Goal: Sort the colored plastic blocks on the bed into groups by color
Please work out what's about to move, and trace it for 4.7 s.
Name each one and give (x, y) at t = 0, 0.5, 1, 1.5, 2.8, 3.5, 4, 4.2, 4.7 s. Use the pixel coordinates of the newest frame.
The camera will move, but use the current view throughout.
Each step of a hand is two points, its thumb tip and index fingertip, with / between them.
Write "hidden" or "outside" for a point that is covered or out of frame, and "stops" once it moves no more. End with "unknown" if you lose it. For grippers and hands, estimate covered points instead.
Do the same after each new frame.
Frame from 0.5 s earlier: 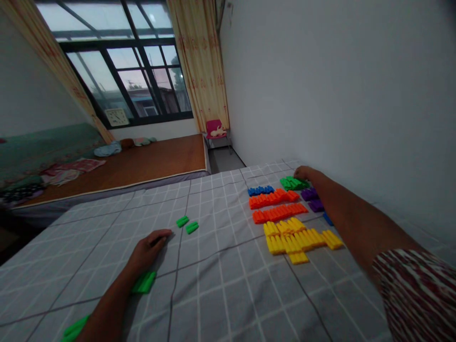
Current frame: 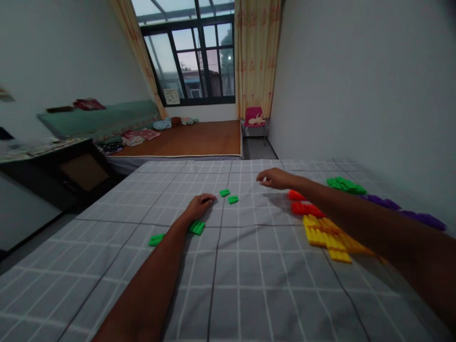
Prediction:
green two-prong block: (224, 193) (225, 192) (340, 168) (351, 176) hidden hidden hidden hidden hidden
green two-prong block: (233, 199) (233, 199) (233, 199) (233, 199) (261, 185) (367, 186) hidden hidden hidden
green two-prong block: (156, 240) (156, 240) (156, 240) (156, 240) (156, 240) (156, 240) (156, 240) (156, 240) (165, 237)
left hand: (212, 202)/(216, 200) (213, 202)/(216, 200) (212, 200)/(214, 198) (215, 200)/(214, 199) (214, 201)/(215, 200) (214, 200)/(214, 198) (202, 193)/(204, 192) (166, 210)/(170, 208) (159, 245)/(160, 238)
right hand: (264, 182)/(259, 181) (226, 198)/(225, 190) (341, 174)/(334, 165) (358, 181)/(347, 174) (263, 190)/(256, 185) (368, 192)/(356, 181) (290, 169)/(289, 167) (240, 208)/(233, 204) (200, 234)/(195, 226)

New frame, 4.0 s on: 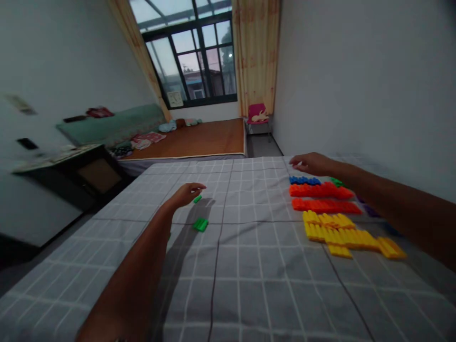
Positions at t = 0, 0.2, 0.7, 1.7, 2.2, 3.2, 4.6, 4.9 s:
green three-prong block: (201, 224) (201, 224) (201, 225) (371, 178) hidden hidden hidden hidden
green two-prong block: (162, 235) (162, 235) (170, 234) (197, 197) (218, 194) (358, 167) hidden hidden
small green single block: (197, 199) (197, 199) (197, 199) (205, 198) (222, 192) hidden hidden hidden
left hand: (202, 192)/(205, 191) (170, 209)/(174, 207) (164, 242)/(166, 235) (205, 201)/(203, 196) (223, 199)/(219, 194) (254, 200)/(257, 198) (265, 200)/(269, 196) (270, 194)/(271, 194)
right hand: (289, 166)/(288, 164) (239, 205)/(233, 201) (202, 231)/(198, 223) (380, 184)/(365, 177) (328, 165)/(318, 163) (363, 166)/(363, 165) (352, 172)/(351, 170) (368, 162)/(364, 166)

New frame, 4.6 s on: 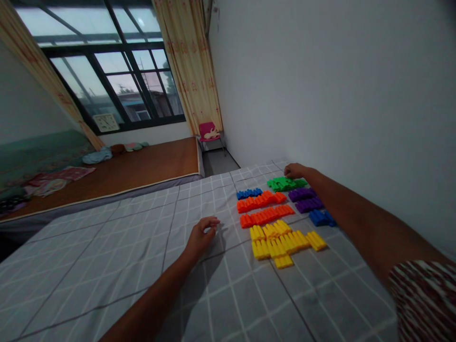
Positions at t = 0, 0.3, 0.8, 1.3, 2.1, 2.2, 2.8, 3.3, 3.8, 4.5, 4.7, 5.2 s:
bunch of yellow blocks: (280, 242) (280, 242) (289, 241) (292, 242) (221, 274) (212, 276) (150, 285) (133, 281) stops
bunch of orange blocks: (266, 216) (266, 216) (266, 216) (266, 216) (216, 227) (210, 230) (193, 223) (193, 223) (193, 223) hidden hidden hidden
bunch of orange blocks: (261, 201) (261, 201) (261, 201) (261, 201) (261, 201) (261, 201) (261, 201) (251, 198) (245, 201) (180, 223) stops
bunch of purple blocks: (306, 199) (306, 199) (306, 199) (312, 199) (255, 232) (248, 237) (250, 239) (250, 239) (250, 239) (250, 239) (251, 237) hidden
bunch of blue blocks: (322, 218) (322, 218) (322, 218) (329, 214) (285, 237) (279, 241) (285, 236) (285, 236) (285, 236) (285, 236) (297, 225) (214, 241)
bunch of green blocks: (286, 184) (286, 184) (286, 184) (286, 184) (286, 184) (286, 184) (286, 184) (284, 184) (274, 203) (276, 209) stops
left hand: (215, 230)/(219, 225) (219, 222)/(222, 220) (277, 251)/(279, 228) (292, 264)/(293, 233) (227, 268)/(235, 251) (211, 270)/(222, 255) (141, 263)/(149, 250) (239, 218)/(239, 197) (243, 214)/(249, 192) (201, 267)/(213, 249) (294, 277)/(309, 263) (216, 277)/(221, 274)
right hand: (286, 177)/(285, 176) (294, 168)/(293, 171) (325, 182)/(316, 185) (325, 181)/(316, 186) (244, 217)/(242, 217) (234, 223)/(231, 223) (253, 174)/(247, 178) (279, 172)/(282, 174) (253, 201)/(247, 196) (315, 199)/(313, 200) (308, 216)/(306, 219) unknown

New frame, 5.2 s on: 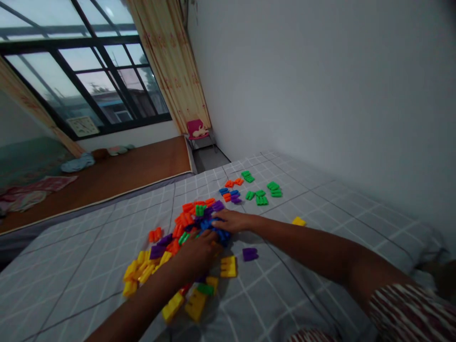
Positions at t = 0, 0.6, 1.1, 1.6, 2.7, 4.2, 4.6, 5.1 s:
bunch of yellow blocks: (142, 270) (142, 270) (142, 270) (142, 270) (51, 332) outside outside outside
bunch of blue blocks: (212, 228) (193, 242) (193, 242) (193, 242) (141, 264) (67, 313) (33, 332) outside
bunch of green blocks: (263, 194) (253, 200) (227, 235) (227, 235) (173, 272) hidden hidden hidden
left hand: (217, 255)/(222, 253) (222, 330)/(236, 303) (171, 304)/(185, 290) (172, 289)/(182, 271) (142, 319)/(149, 291) (197, 274)/(201, 259) (126, 314)/(133, 301) outside/(144, 329)

